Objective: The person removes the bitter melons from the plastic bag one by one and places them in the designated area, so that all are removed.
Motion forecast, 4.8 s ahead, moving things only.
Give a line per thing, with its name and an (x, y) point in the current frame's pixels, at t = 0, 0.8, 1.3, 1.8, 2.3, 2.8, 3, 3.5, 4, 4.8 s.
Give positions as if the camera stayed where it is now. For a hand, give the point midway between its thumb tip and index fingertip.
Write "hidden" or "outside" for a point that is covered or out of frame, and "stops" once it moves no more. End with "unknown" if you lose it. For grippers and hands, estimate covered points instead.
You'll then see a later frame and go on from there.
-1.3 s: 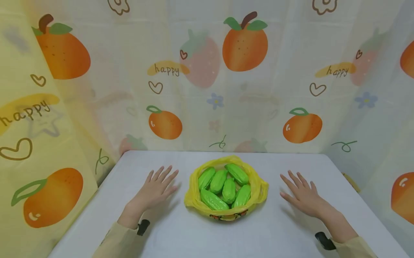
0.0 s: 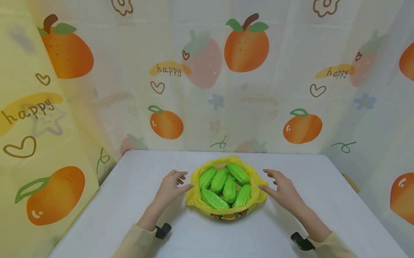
left hand: (187, 179) (192, 184) (193, 186) stops
right hand: (257, 178) (242, 185) (244, 189) (246, 192) (246, 193) (245, 193) (245, 193) (244, 192) (243, 192) (241, 193)

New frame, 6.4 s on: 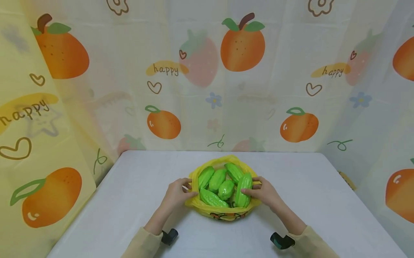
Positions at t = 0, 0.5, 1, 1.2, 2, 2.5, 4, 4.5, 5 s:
green bitter melon: (244, 191) (247, 188) (250, 184) (252, 184) (259, 181) (262, 181) (279, 178) (282, 179) (282, 180)
right hand: (242, 184) (245, 181) (248, 177) (250, 176) (256, 175) (260, 174) (275, 171) (278, 173) (278, 173)

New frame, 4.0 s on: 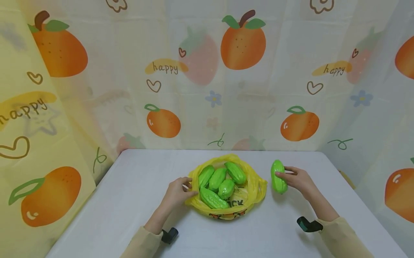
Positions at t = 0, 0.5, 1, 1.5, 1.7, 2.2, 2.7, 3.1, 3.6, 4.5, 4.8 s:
right hand: (275, 170) (278, 172) (278, 172) (278, 173) (278, 174) (278, 174) (279, 173) (280, 174) (281, 174) (288, 176) (291, 175)

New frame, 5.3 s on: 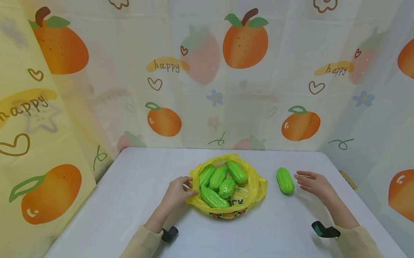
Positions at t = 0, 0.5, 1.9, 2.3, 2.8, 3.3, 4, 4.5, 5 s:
right hand: (291, 173) (282, 167) (250, 160) (243, 160) (238, 161) (237, 164) (236, 168) (235, 169) (234, 171)

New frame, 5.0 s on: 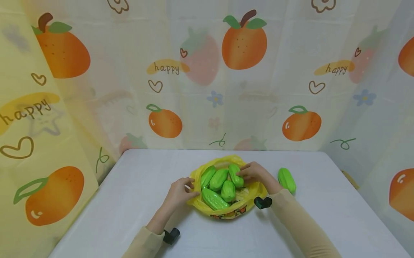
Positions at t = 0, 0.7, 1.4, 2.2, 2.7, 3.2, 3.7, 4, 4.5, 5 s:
green bitter melon: (236, 176) (235, 176) (237, 175) (240, 172) (244, 171) (249, 170) (256, 169) (260, 168) (267, 168) (276, 169)
right hand: (235, 172) (234, 173) (235, 172) (238, 171) (242, 170) (246, 168) (252, 167) (256, 167) (264, 167) (272, 167)

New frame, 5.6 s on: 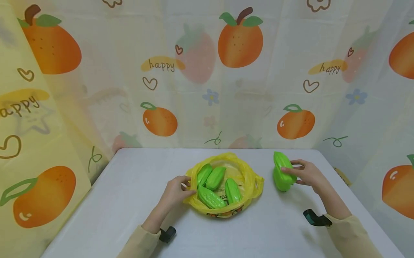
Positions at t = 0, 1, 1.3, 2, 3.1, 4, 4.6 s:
green bitter melon: (285, 168) (300, 171) (302, 172) (301, 176) (298, 179) stops
right hand: (281, 166) (297, 169) (299, 170) (298, 173) (294, 176) stops

